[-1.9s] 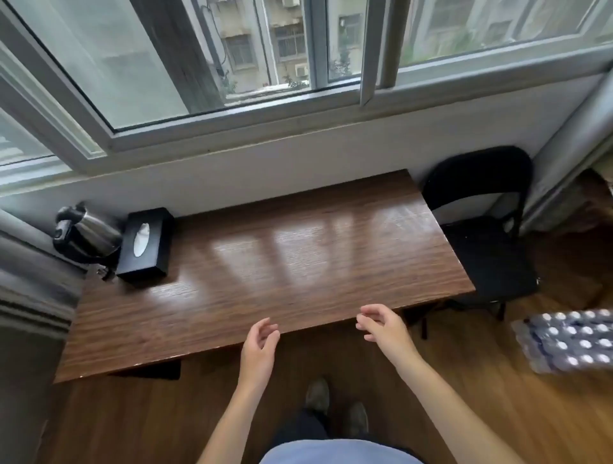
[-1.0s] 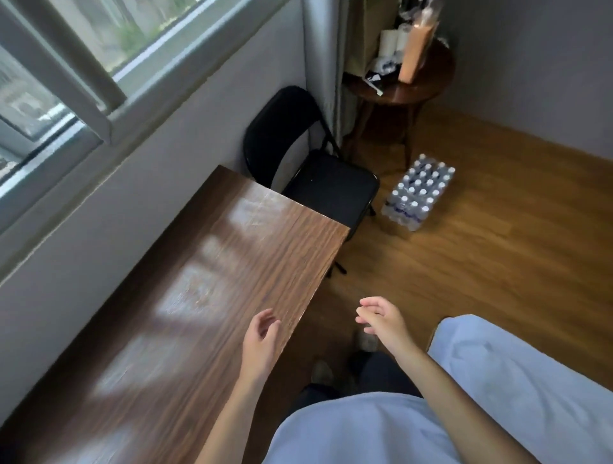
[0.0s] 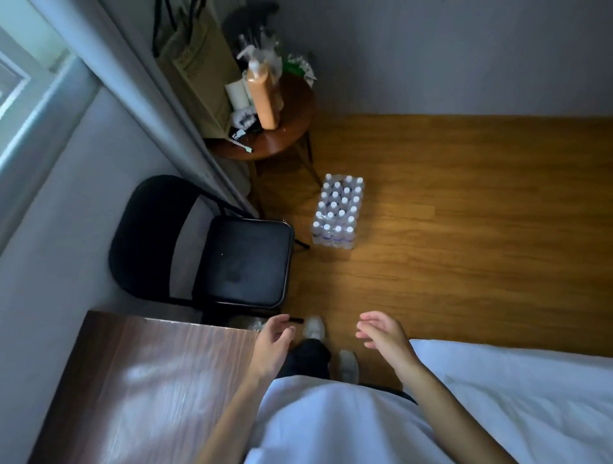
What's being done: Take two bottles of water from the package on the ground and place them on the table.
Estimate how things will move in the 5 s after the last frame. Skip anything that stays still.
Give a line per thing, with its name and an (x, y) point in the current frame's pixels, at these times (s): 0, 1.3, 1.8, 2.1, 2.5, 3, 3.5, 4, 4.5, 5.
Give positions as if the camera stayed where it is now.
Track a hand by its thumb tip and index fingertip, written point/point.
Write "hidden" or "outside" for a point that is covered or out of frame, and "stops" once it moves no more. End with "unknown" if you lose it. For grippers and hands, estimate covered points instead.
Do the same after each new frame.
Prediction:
clear water bottle with blue label: hidden (330, 213) (330, 213) (330, 213) (332, 212) (332, 218) (333, 204) (333, 173) (326, 140) (311, 143)
clear water bottle with blue label: hidden (342, 208) (342, 208) (342, 208) (341, 207) (341, 212) (342, 200) (349, 169) (355, 141) (345, 139)
left hand: (293, 329)/(293, 319) (329, 184)/(327, 180) (336, 189)/(332, 187) (333, 197)/(329, 197) (335, 210)/(332, 208) (330, 215)/(330, 212) (338, 202)/(333, 199) (337, 174)/(331, 170) (334, 137)/(323, 136) (320, 140)/(308, 140)
right hand: (360, 324)/(358, 319) (377, 168)/(376, 167) (365, 176)/(367, 176) (352, 194)/(355, 193) (340, 207)/(343, 204) (340, 208)/(340, 208) (340, 199)/(343, 195) (345, 171)/(352, 169) (352, 143)/(359, 140) (342, 143)/(349, 137)

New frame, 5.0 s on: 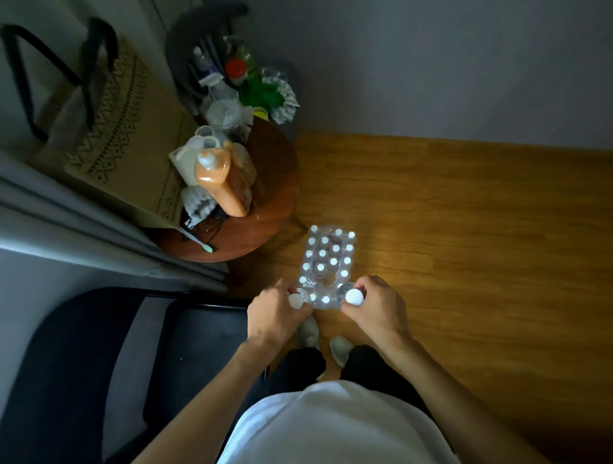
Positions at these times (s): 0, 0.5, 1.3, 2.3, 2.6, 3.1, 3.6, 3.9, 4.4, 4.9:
clear water bottle with blue label: (299, 298) (266, 373) outside outside outside outside hidden hidden outside outside
clear water bottle with blue label: (350, 295) (308, 341) outside outside outside outside hidden outside outside outside
left hand: (313, 301)/(295, 293) (276, 371)/(260, 372) outside outside outside outside unknown
right hand: (345, 303)/(356, 292) (306, 351)/(313, 335) outside outside outside outside unknown

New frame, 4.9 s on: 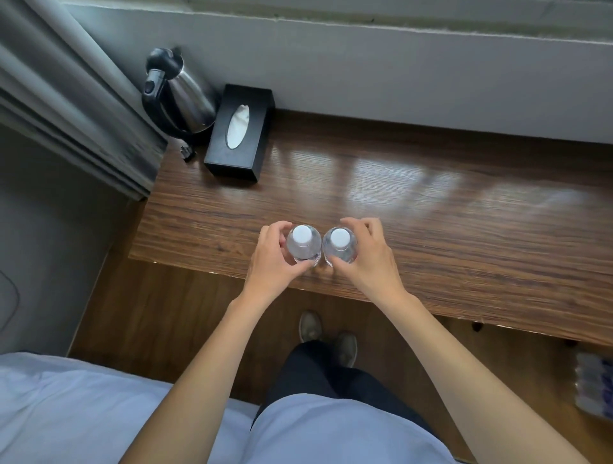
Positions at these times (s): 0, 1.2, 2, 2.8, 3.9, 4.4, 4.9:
clear water bottle with blue label: (304, 244) (305, 241) (310, 226) stops
clear water bottle with blue label: (339, 245) (340, 246) (342, 240) (345, 233) (346, 230) stops
left hand: (315, 262)/(294, 227) (310, 266)/(301, 244) (325, 255)/(300, 230) (323, 258)/(304, 233) (318, 258)/(299, 236) (318, 256)/(298, 238) (321, 254)/(303, 238)
right hand: (327, 256)/(340, 225) (320, 260)/(344, 240) (323, 260)/(343, 236) (328, 258)/(342, 237) (321, 257)/(347, 238) (327, 254)/(342, 236) (323, 251)/(346, 241)

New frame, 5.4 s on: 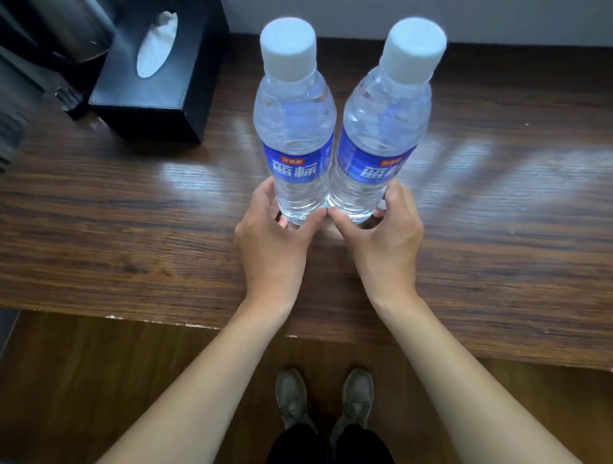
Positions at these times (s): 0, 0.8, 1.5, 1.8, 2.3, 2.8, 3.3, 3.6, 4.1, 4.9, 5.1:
clear water bottle with blue label: (296, 132) (304, 53) outside outside outside outside outside stops
clear water bottle with blue label: (383, 132) (378, 40) outside outside outside outside outside stops
left hand: (327, 210)/(287, 178) (334, 120)/(302, 89) (344, 62)/(311, 29) (340, 47)/(308, 28) (335, 33)/(306, 21) (332, 40)/(304, 20) (323, 106)/(288, 74) (324, 148)/(286, 110) (380, 422)/(326, 336) outside outside
right hand: (331, 208)/(369, 186) (335, 123)/(367, 99) (340, 67)/(367, 46) (339, 54)/(367, 33) (336, 41)/(362, 22) (329, 38)/(362, 31) (344, 104)/(379, 83) (374, 154)/(396, 130) (549, 457)/(537, 395) outside outside

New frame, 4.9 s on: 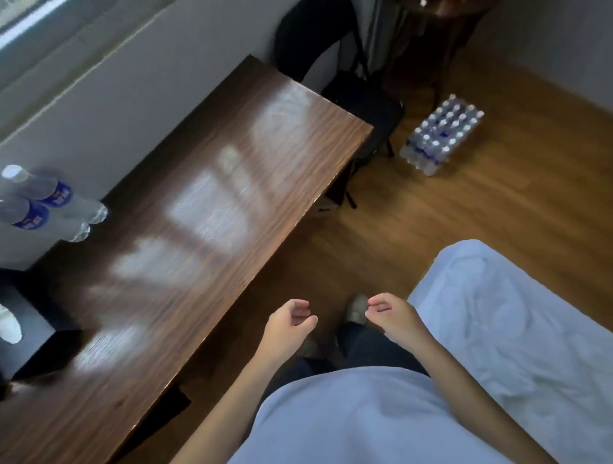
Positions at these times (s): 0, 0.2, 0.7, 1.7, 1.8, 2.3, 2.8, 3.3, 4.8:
clear water bottle with blue label: hidden hidden hidden (441, 122) (441, 122) (441, 122) (441, 122) (441, 122) (469, 90)
clear water bottle with blue label: hidden hidden hidden (452, 125) (452, 125) (452, 125) (452, 125) (452, 125) (479, 91)
left hand: (315, 313)/(309, 302) (348, 291)/(341, 279) (399, 229)/(391, 219) (449, 100)/(445, 100) (456, 92)/(453, 92) (500, 52)/(493, 54) (477, 70)/(476, 72) (456, 108)/(452, 105) (470, 90)/(471, 87)
right hand: (368, 311)/(367, 303) (395, 298)/(394, 292) (451, 243)/(449, 239) (496, 113)/(497, 115) (503, 104)/(503, 105) (538, 63)/(538, 62) (513, 70)/(514, 71) (467, 105)/(468, 107) (479, 90)/(481, 90)

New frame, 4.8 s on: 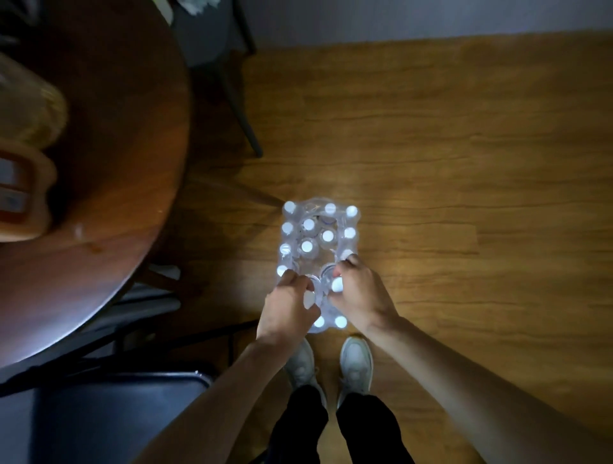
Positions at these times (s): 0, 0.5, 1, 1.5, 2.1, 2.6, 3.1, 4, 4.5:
clear water bottle with blue label: (310, 293) (317, 459) outside hidden hidden hidden hidden hidden hidden
clear water bottle with blue label: (332, 281) (390, 450) outside hidden hidden hidden hidden hidden hidden
left hand: (312, 306)/(311, 288) outside/(324, 433) unknown
right hand: (330, 291)/(333, 274) outside/(384, 430) unknown

